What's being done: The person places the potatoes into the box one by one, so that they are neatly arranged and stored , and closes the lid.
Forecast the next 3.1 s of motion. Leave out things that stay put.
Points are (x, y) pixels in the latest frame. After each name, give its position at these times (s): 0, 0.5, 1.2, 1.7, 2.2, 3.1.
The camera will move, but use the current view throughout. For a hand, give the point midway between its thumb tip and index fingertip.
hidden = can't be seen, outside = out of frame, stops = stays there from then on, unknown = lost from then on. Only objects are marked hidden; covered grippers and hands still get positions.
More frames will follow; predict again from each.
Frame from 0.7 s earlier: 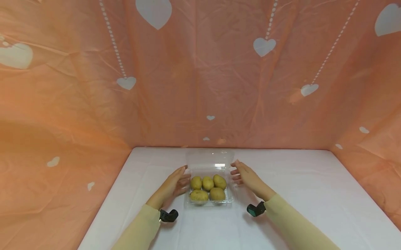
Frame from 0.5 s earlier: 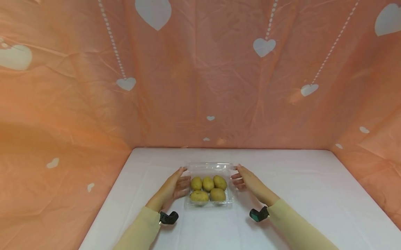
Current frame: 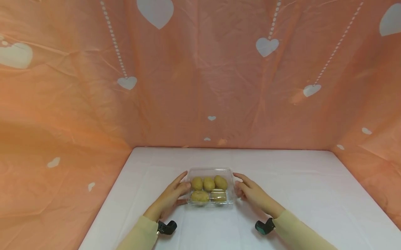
left hand: (186, 178) (186, 185) (186, 186) (189, 189) stops
right hand: (232, 179) (233, 186) (232, 195) stops

